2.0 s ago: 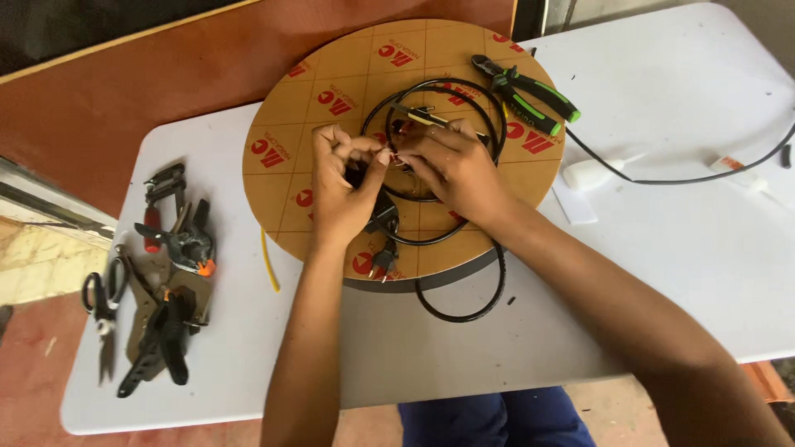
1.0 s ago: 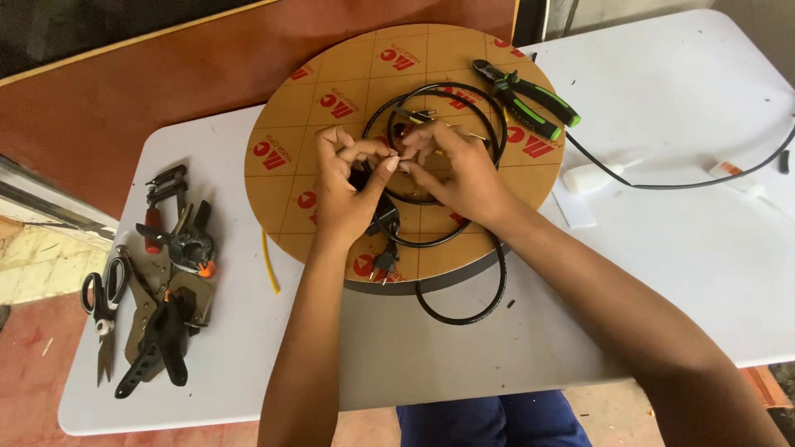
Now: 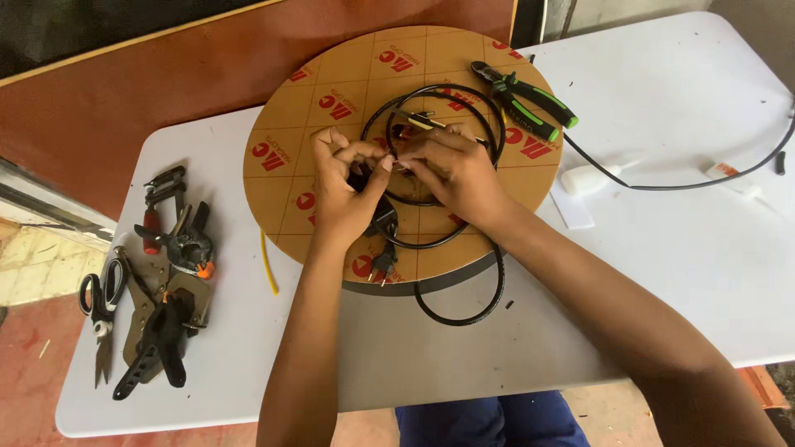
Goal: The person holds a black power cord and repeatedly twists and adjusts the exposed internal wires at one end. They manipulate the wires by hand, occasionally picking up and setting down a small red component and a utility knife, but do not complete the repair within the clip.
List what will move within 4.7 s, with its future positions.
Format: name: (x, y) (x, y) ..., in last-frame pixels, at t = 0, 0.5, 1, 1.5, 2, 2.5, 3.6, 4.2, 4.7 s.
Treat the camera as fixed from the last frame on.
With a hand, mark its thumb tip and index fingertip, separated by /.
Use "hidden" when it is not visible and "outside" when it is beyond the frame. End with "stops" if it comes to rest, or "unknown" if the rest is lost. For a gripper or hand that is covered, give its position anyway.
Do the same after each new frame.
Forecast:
left hand: (387, 159)/(351, 143) (380, 157)/(346, 141) (388, 160)/(357, 144) (394, 160)/(361, 142) (389, 157)/(354, 144) (393, 159)/(360, 143) (391, 159)/(379, 148) (373, 148)/(357, 141) (390, 158)/(375, 150)
right hand: (400, 157)/(401, 158) (397, 167)/(396, 169) (399, 160)/(402, 156) (409, 158)/(413, 137) (404, 168)/(416, 142) (405, 164)/(418, 136) (412, 152)/(411, 138) (400, 164)/(400, 157) (401, 153)/(404, 145)

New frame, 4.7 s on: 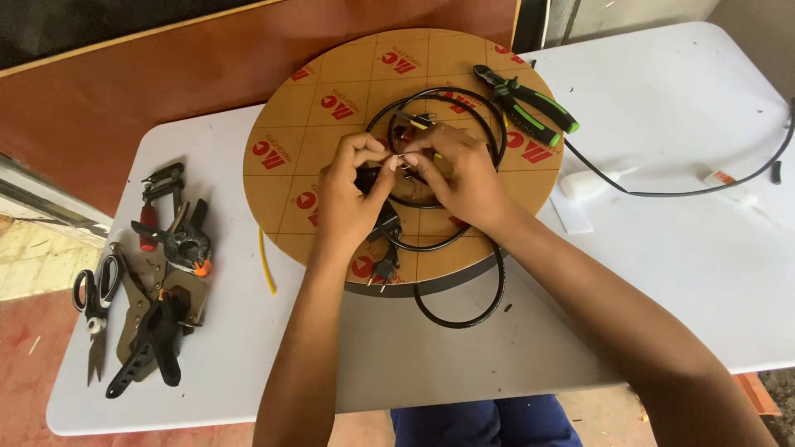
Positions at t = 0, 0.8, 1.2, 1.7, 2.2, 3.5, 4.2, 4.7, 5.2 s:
left hand: (392, 160)/(378, 151) (390, 155)/(392, 150) (393, 160)/(394, 156) (392, 159)/(391, 158) (381, 156)/(385, 167) (398, 166)/(384, 156) (408, 166)/(402, 153) (392, 158)/(396, 164) (392, 161)/(397, 168)
right hand: (403, 154)/(406, 146) (413, 147)/(412, 145) (402, 158)/(402, 154) (400, 165)/(401, 160) (397, 169)/(397, 163) (405, 162)/(407, 157) (401, 168)/(399, 165) (396, 176)/(396, 171) (400, 179)/(401, 175)

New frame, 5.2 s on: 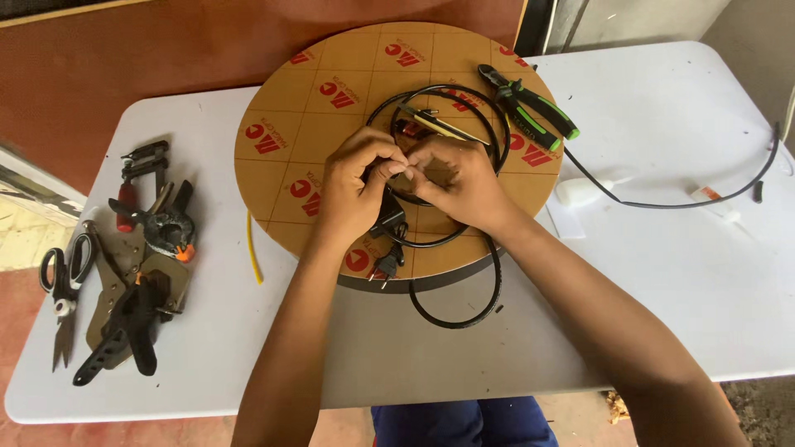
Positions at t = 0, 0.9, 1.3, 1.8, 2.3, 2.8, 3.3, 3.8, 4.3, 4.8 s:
green and black cutting pliers: (527, 106) (527, 106) (527, 106) (513, 94) (517, 91) (449, 114) (432, 138) (429, 140) (431, 129) (501, 104)
left hand: (399, 155)/(404, 163) (407, 159)/(398, 163) (405, 160)/(398, 160) (400, 156)/(393, 155) (391, 147)/(386, 146) (359, 132)/(354, 135) (354, 132)/(349, 134) (357, 134)/(354, 137) (355, 133)/(352, 135) (383, 141)/(375, 140)
right hand: (406, 174)/(407, 170) (418, 151)/(413, 150) (419, 149)/(417, 148) (487, 116)/(517, 96) (514, 102)/(536, 109) (466, 145)/(441, 132) (460, 157)/(436, 154) (436, 159)/(437, 169) (441, 157)/(438, 161) (492, 127)/(513, 116)

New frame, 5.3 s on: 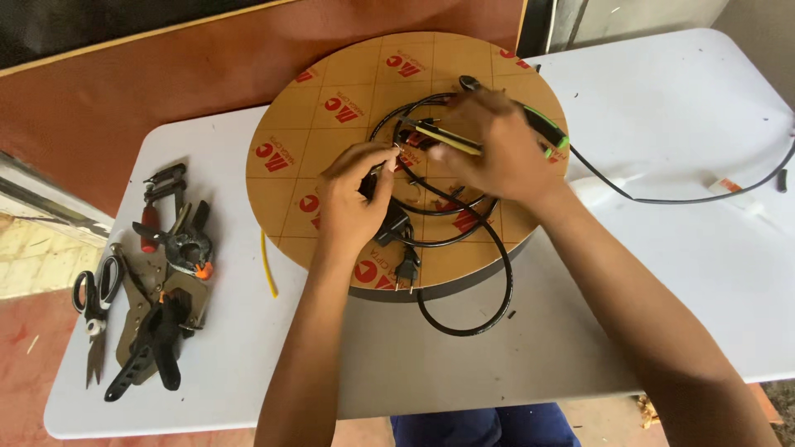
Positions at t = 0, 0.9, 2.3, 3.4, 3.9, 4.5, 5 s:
small red and black lighter: (419, 140) (419, 140) (419, 140) (419, 140) (419, 140) (428, 150) (440, 128)
left hand: (390, 159)/(399, 150) (403, 173)/(412, 166) (401, 168)/(379, 164) (401, 164)/(390, 154) (396, 163)/(387, 152) (391, 159)/(377, 156) (383, 154)/(367, 155)
right hand: (434, 150)/(441, 123) (411, 175)/(408, 167) (415, 171)/(414, 172) (422, 154)/(417, 154) (427, 146)/(422, 144) (437, 172)/(433, 155) (450, 153)/(450, 139)

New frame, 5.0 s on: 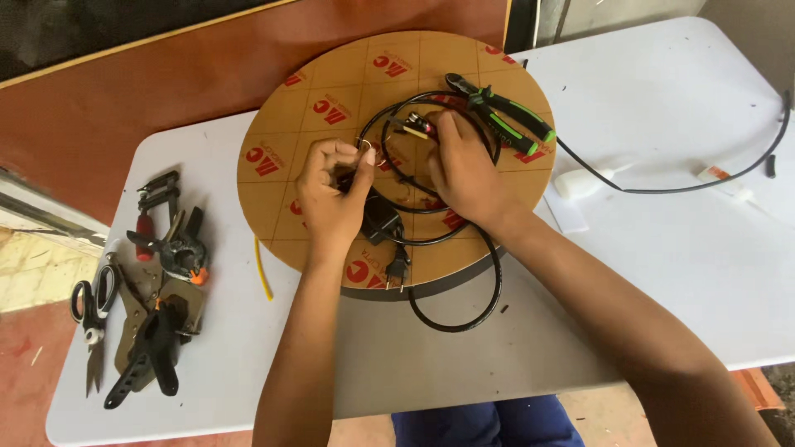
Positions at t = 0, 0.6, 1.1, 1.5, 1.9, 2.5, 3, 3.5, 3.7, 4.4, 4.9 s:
small red and black lighter: (424, 127) (420, 158) (417, 153) (416, 156) (427, 164) stops
left hand: (369, 154)/(353, 156) (380, 159)/(364, 161) (382, 161)/(363, 162) (382, 161)/(361, 163) (385, 162)/(363, 161) (393, 171)/(370, 167) (383, 169)/(364, 166) (389, 168)/(376, 165) (386, 168)/(377, 164) (387, 165)/(382, 163) (382, 161)/(383, 163)
right hand: (437, 152)/(436, 137) (409, 163)/(425, 162) (409, 156)/(421, 163) (404, 164)/(414, 155) (407, 161)/(408, 138) (408, 170)/(408, 169) (448, 134)/(445, 132) (421, 138)/(422, 126) (408, 156)/(406, 140) (403, 163)/(407, 160) (399, 169)/(401, 165)

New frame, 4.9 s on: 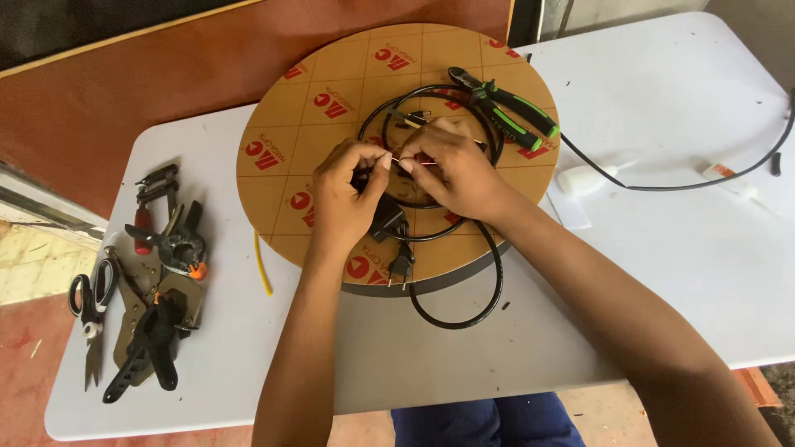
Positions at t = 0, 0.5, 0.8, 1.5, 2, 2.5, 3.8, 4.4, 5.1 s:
small red and black lighter: (426, 159) (426, 159) (427, 159) (415, 145) (422, 156) (420, 154) (429, 165) stops
left hand: (385, 155)/(385, 157) (367, 151)/(372, 150) (370, 145)/(371, 138) (369, 148)/(369, 144) (384, 153)/(381, 147) (392, 160)/(386, 149) (396, 165)/(395, 162) (383, 159)/(382, 158) (384, 155)/(385, 160)
right hand: (402, 164)/(404, 159) (414, 148)/(412, 151) (419, 177)/(421, 148) (418, 135)/(410, 140) (408, 149)/(426, 174) (413, 160)/(423, 169) (419, 158)/(419, 155) (432, 128)/(431, 133) (407, 151)/(408, 152)

